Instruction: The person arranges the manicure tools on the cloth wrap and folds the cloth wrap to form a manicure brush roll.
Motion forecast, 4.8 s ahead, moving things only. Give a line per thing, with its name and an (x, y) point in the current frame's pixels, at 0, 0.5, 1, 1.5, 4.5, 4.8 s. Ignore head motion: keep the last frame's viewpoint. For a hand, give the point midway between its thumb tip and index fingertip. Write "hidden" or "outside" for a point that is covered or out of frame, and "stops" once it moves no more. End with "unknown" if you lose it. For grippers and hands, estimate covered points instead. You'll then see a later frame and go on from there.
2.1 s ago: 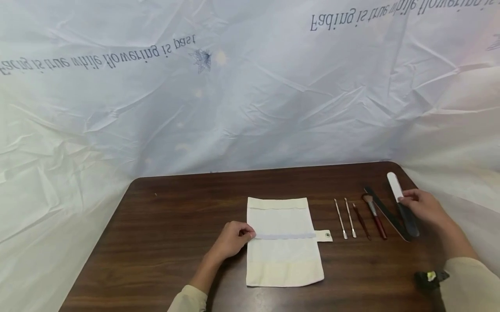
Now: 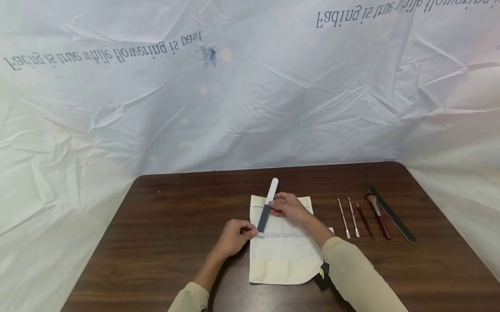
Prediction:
white and gray nail buffer: (267, 205) (268, 203) (267, 214) (268, 214) (262, 241) (262, 241)
black nail file: (392, 214) (392, 214) (392, 214) (392, 214) (335, 187) (286, 193)
left hand: (259, 235) (259, 234) (259, 235) (259, 234) (271, 237) (270, 238)
right hand: (272, 204) (271, 207) (267, 212) (270, 198) (343, 185) (291, 190)

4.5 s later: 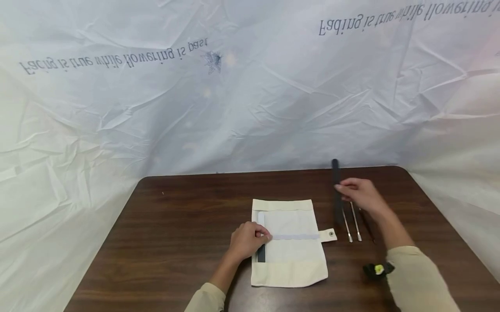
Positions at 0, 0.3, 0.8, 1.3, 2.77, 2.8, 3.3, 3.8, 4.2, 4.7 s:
black nail file: (337, 191) (288, 196) (278, 205) (272, 229) (275, 238) stops
red-handled brush: (381, 220) (381, 220) (381, 220) (381, 220) (381, 220) (381, 220) (381, 220) (381, 220) (380, 218) (363, 205)
left hand: (273, 239) (272, 240) (272, 240) (272, 239) (272, 239) (272, 239) (278, 238) (287, 240) stops
right hand: (345, 188) (293, 193) (280, 202) (275, 226) (278, 225) (278, 226) (309, 218) (389, 205) (385, 215) (363, 198)

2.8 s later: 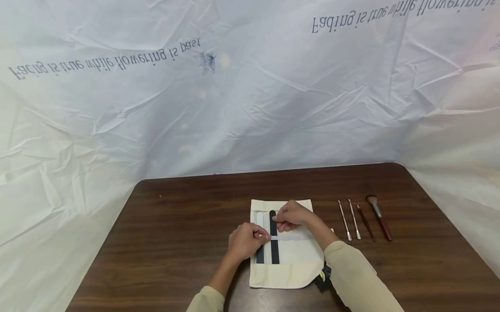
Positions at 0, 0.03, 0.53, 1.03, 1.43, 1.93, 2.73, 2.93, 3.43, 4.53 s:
red-handled brush: (380, 217) (380, 217) (380, 217) (380, 217) (379, 215) (361, 203) (285, 210) (283, 218) (285, 233) (285, 233)
left hand: (271, 240) (271, 240) (277, 238) (286, 240) (286, 239) (286, 239) (286, 238) (287, 238) (286, 238) (297, 239)
right hand: (277, 225) (277, 226) (307, 217) (387, 202) (383, 212) (362, 196) (287, 203) (285, 210) (286, 228) (351, 205)

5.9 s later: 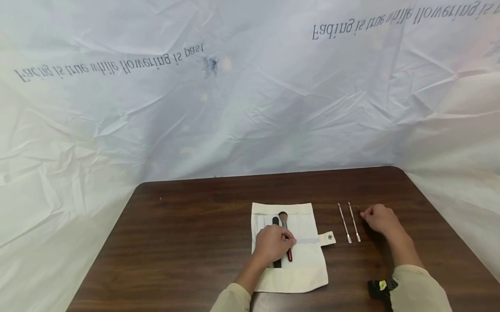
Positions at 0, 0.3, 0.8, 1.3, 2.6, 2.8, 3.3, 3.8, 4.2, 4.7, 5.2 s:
dark red cuticle tool: (367, 226) (364, 220) (309, 212) (296, 219) (296, 240) stops
silver cuticle pusher: (354, 222) (354, 222) (354, 222) (354, 222) (354, 222) (354, 222) (355, 222) (347, 212) (305, 212) (304, 236) (304, 238)
left hand: (298, 242) (297, 243) (297, 242) (297, 242) (308, 243) stops
right hand: (370, 218) (361, 206) (306, 200) (297, 210) (337, 211) (356, 211) (356, 216) (345, 204) (306, 204) (304, 226) (309, 226)

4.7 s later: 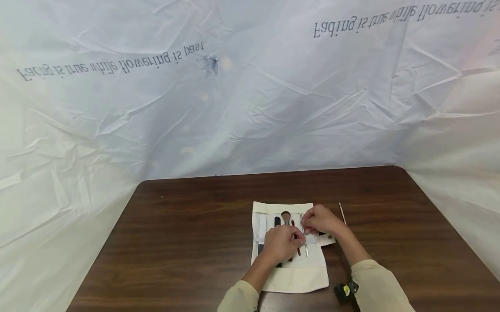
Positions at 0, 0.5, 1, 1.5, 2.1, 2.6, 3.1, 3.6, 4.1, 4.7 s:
cream cloth wrap: (289, 247) (289, 247) (289, 247) (289, 247) (289, 247) (289, 247) (289, 247) (289, 248) (294, 248) (300, 236)
silver cuticle pusher: (344, 217) (344, 217) (346, 226) (346, 217) (310, 214) (314, 236) stops
left hand: (306, 244) (307, 243) (306, 243) (307, 242) (307, 242) (307, 242) (305, 240) (253, 206) (253, 222) (257, 260)
right hand: (305, 225) (310, 225) (352, 218) (342, 209) (310, 202) (312, 227) (317, 224) (338, 277) (337, 272) (333, 209)

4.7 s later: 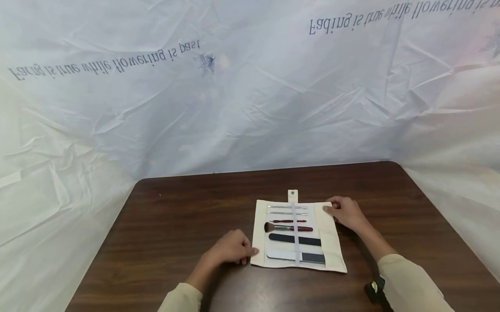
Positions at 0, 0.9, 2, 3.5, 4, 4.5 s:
cream cloth wrap: (297, 235) (296, 231) (296, 228) (299, 222) stops
left hand: (254, 259) (263, 252) (266, 239) (279, 223) (287, 224) (286, 224)
right hand: (330, 208) (334, 258) (331, 238) (324, 214) (293, 200) (291, 217)

